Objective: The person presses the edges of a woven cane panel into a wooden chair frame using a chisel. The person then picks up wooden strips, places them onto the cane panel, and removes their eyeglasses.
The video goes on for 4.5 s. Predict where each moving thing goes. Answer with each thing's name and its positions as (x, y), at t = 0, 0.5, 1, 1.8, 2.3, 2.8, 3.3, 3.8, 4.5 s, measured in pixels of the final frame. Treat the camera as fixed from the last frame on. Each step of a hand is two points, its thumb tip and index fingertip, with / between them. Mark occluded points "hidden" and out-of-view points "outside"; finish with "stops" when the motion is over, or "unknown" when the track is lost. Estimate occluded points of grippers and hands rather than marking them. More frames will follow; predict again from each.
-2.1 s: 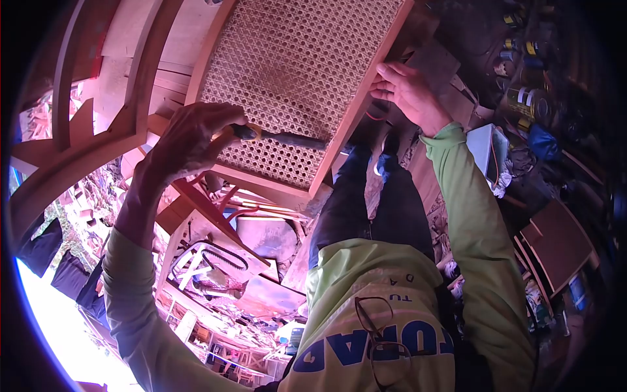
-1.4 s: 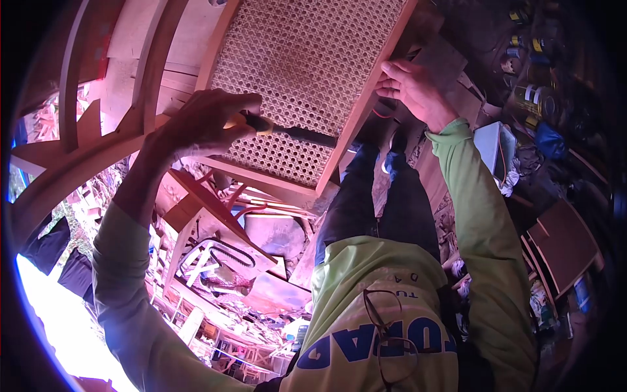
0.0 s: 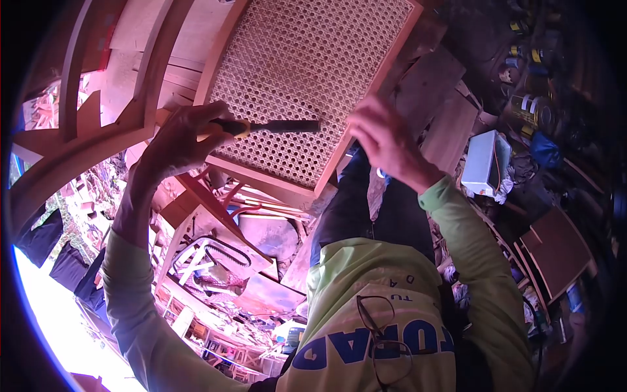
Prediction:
chisel with yellow and black handle: (257, 126) (257, 131) (284, 113) (308, 80) (320, 68) (323, 73) (313, 81) (319, 66) (323, 49)
left hand: (230, 137)/(226, 127) (229, 140)/(228, 130) (252, 134)/(254, 118) (276, 82)/(279, 72) (291, 65)/(300, 56) (284, 73)/(288, 60) (283, 81)/(284, 68) (284, 65)/(288, 51) (296, 52)/(292, 39)
right hand: (353, 128)/(357, 124) (338, 158)/(337, 152) (402, 141)/(404, 134) (338, 133)/(345, 136) stops

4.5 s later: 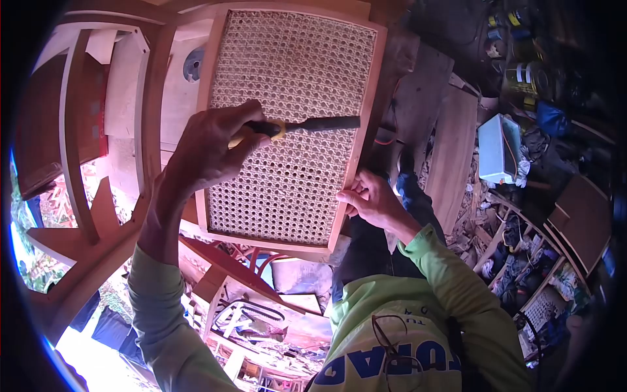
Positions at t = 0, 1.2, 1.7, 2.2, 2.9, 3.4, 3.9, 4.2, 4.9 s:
chisel with yellow and black handle: (292, 126) (286, 137) (296, 135) (265, 133) (290, 172) (322, 155) (322, 110) (343, 76) (345, 91)
left hand: (267, 139)/(259, 127) (257, 150)/(251, 139) (267, 141)/(267, 130) (248, 162)/(241, 151) (269, 200)/(265, 177) (309, 190)/(305, 164) (305, 142)/(302, 120) (334, 106)/(328, 84) (339, 124)/(329, 101)
right hand: (337, 194)/(346, 191) (337, 194)/(344, 192) (336, 193)/(345, 190) (338, 195)/(348, 192) (341, 191)/(346, 191) (341, 191)/(346, 191) (341, 170)/(352, 171) (341, 170)/(351, 169) (372, 126)/(377, 123)

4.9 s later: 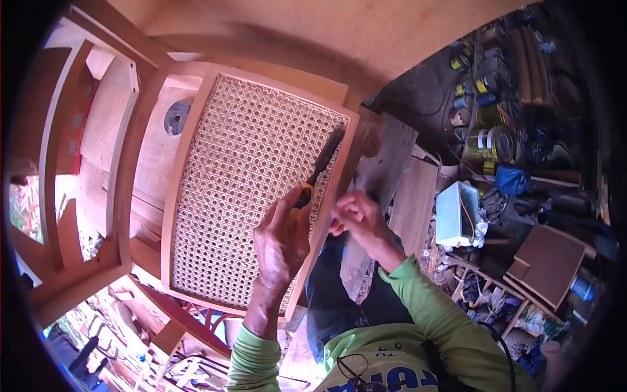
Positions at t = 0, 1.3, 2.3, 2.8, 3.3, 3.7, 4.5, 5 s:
chisel with yellow and black handle: (312, 179) (325, 171) (294, 189) (315, 179) (322, 171) (321, 169) (310, 165) (320, 170)
left hand: (304, 210)/(297, 188) (327, 204)/(315, 183) (301, 223)/(278, 211) (314, 216)/(302, 190) (320, 203)/(309, 182) (321, 204)/(308, 181) (305, 196)/(295, 180) (321, 203)/(308, 184)
right hand: (333, 210)/(338, 206) (336, 170)/(340, 168) (360, 133)/(329, 114) (346, 127)/(340, 119) (348, 126)/(343, 126) stops

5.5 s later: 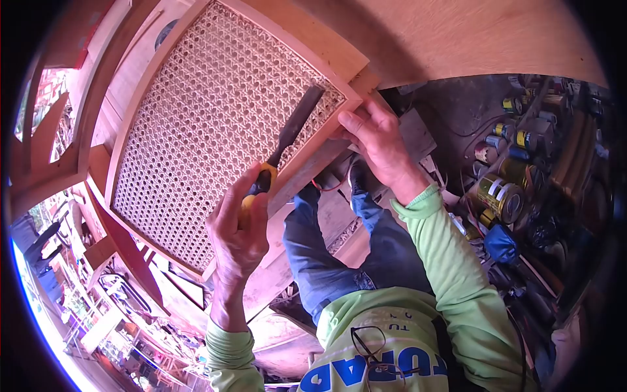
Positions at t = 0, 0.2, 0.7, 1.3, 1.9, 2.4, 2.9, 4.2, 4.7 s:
chisel with yellow and black handle: (275, 157) (278, 149) (274, 144) (207, 147) (199, 148) (201, 91) (155, 51) (160, 116) (158, 172)
left hand: (261, 194)/(255, 167) (261, 188)/(255, 158) (251, 180)/(253, 159) (203, 189)/(194, 167) (215, 188)/(190, 168) (218, 135)/(191, 108) (135, 86)/(141, 61) (149, 162)/(151, 137) (160, 209)/(152, 192)
right hand: (342, 113)/(338, 103) (342, 112)/(338, 102) (340, 115)/(339, 109) (350, 102)/(363, 70) (285, 86)/(274, 45) (264, 24)/(271, 21) (260, 27)/(269, 29) (262, 28)/(269, 14) (269, 24)/(266, 3)

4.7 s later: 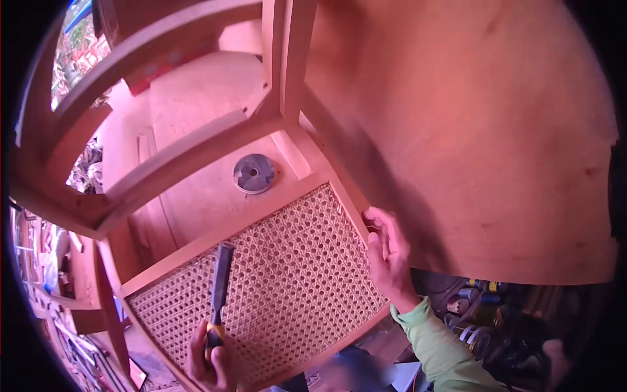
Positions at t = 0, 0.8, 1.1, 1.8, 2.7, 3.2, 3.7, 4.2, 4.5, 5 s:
chisel with yellow and black handle: (217, 312) (228, 339) (237, 356) (184, 340) (176, 365) (225, 335) (226, 336) (228, 330) (166, 360) (171, 364)
left hand: (215, 347)/(202, 325) (239, 372)/(221, 353) (251, 389)/(229, 371) (194, 369)/(178, 350) (194, 391)/(175, 374) (249, 362)/(224, 348) (248, 358)/(225, 348) (251, 355)/(229, 339) (200, 389)/(172, 372) (194, 390)/(172, 378)
right hand: (372, 238)/(371, 214) (316, 271)/(316, 235) (283, 284)/(269, 259) (330, 253)/(341, 217) (272, 279)/(266, 244) (247, 281)/(231, 246) (246, 281)/(230, 245) (248, 282)/(233, 246) (250, 285)/(234, 248) (248, 282)/(215, 255)

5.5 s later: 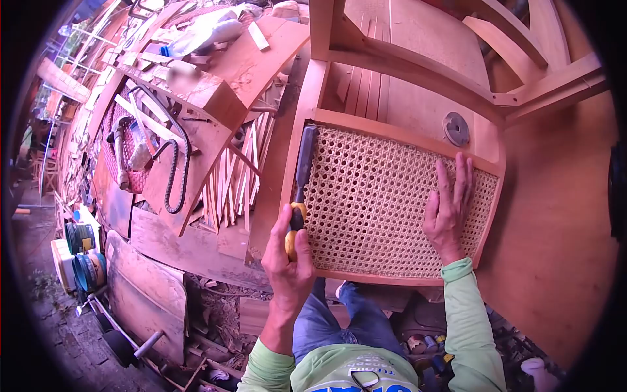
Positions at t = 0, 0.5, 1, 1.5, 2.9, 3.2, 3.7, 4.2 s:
chisel with yellow and black handle: (300, 194) (298, 188) (266, 212) (287, 243) (136, 233) (142, 149) (130, 130) (77, 196)
left hand: (299, 233)/(286, 208) (296, 226)/(285, 201) (263, 250)/(252, 229) (282, 280)/(269, 259) (161, 251)/(140, 238) (136, 152)/(130, 149) (121, 136)/(109, 144) (416, 325)/(431, 313)
right hand: (437, 193)/(441, 160) (436, 192)/(440, 160) (438, 194)/(442, 160) (439, 192)/(444, 158) (477, 261)/(482, 247) (468, 221)/(453, 214) (407, 217)/(409, 217) (391, 173)/(382, 175)

